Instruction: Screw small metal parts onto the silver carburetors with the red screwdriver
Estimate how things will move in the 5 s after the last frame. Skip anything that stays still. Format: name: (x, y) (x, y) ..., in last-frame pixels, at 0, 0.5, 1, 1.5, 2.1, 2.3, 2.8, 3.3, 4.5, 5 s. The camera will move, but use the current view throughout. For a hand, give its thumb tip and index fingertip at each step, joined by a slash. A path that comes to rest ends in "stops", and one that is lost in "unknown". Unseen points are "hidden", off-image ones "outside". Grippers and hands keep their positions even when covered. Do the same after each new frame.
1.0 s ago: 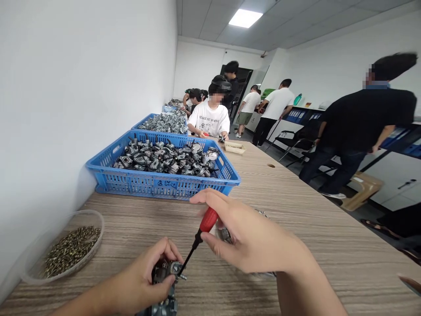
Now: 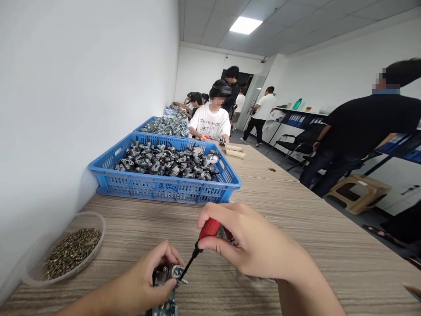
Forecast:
red-handled screwdriver: (199, 247) (199, 249) (208, 237) (200, 229) stops
left hand: (173, 284)/(175, 271) (178, 283)/(180, 268) (182, 278)/(178, 265) (184, 276)/(176, 263) stops
right hand: (199, 241)/(204, 235) (196, 241)/(205, 237) (209, 227)/(214, 226) (202, 222)/(207, 221) (202, 223)/(208, 221) (203, 224)/(208, 222) (203, 224)/(208, 223) (202, 226)/(208, 223) (197, 218)/(205, 219) (200, 222)/(198, 219)

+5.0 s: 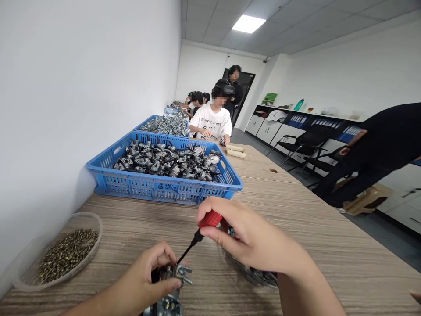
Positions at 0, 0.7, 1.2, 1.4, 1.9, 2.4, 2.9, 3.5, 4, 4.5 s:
silver carburetor: (166, 295) (166, 295) (166, 296) (166, 296) (166, 296) (166, 295) (167, 294) (168, 289) (169, 287) (169, 286)
right hand: (201, 227)/(200, 224) (196, 227)/(211, 224) (197, 229)/(200, 228) (192, 220)/(209, 222) (194, 233)/(195, 222) (209, 237)/(193, 223) (209, 230)/(199, 220) (211, 233)/(202, 223) (210, 235)/(203, 223) (204, 233)/(208, 227)

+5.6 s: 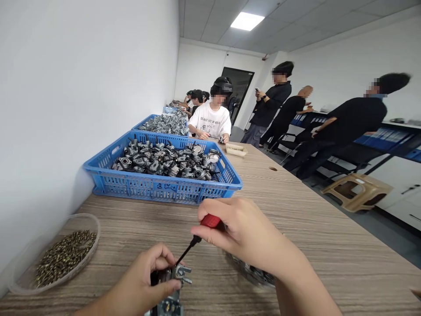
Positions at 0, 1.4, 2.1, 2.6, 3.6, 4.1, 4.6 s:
right hand: (193, 228)/(207, 229) (210, 235)/(207, 225) (216, 237)/(207, 236) (207, 230)/(205, 222) (197, 225)/(212, 231) (207, 237)/(202, 244) (214, 234)/(204, 224)

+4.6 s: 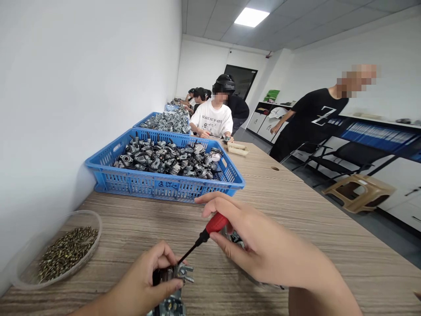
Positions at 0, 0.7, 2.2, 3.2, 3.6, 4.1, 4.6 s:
right hand: (216, 233)/(206, 223) (211, 235)/(203, 231) (199, 225)/(209, 227) (210, 239)/(210, 238) (211, 236)/(214, 230) (204, 238)/(210, 238) (204, 228)/(218, 233)

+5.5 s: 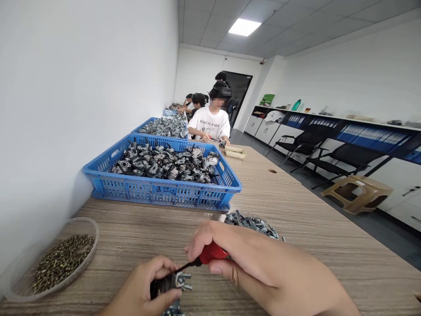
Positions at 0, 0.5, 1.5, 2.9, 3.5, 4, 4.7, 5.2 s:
red-handled screwdriver: (201, 261) (189, 242) (188, 243) (189, 262) (187, 269) (188, 263) (184, 260) (191, 250)
silver carburetor: (167, 298) (167, 298) (166, 299) (166, 290) (165, 290) (166, 289) (166, 287) (176, 269)
left hand: (179, 293)/(178, 277) (183, 290)/(179, 274) (180, 287)/(175, 276) (174, 286)/(180, 271) (174, 283)/(176, 276) (174, 282)/(174, 273) (173, 279)/(174, 273) (167, 271)/(167, 237)
right hand: (207, 259)/(191, 260) (187, 226)/(190, 229) (189, 230)/(193, 232) (185, 276)/(192, 271) (177, 291)/(191, 278) (184, 274)/(191, 272) (182, 266)/(184, 264) (192, 253)/(191, 256)

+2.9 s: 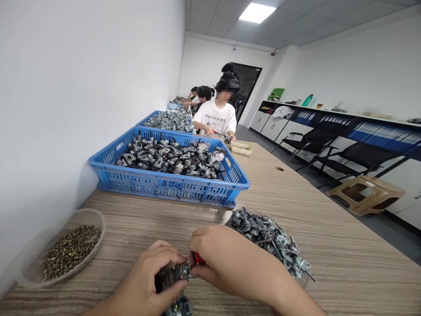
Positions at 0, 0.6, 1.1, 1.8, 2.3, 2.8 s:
red-handled screwdriver: (197, 259) (195, 266) (196, 260) (192, 257) (200, 247) (255, 217)
silver carburetor: (173, 285) (173, 285) (173, 284) (173, 282) (184, 265) (216, 227)
left hand: (181, 281)/(187, 267) (181, 279)/(183, 272) (182, 277)/(182, 268) (180, 274)/(181, 269) (174, 266)/(174, 233) (167, 256)/(169, 227)
right hand: (193, 272)/(200, 268) (186, 288)/(200, 276) (192, 271)/(200, 269) (190, 263)/(192, 260) (201, 251)/(200, 254) (242, 209)/(244, 220)

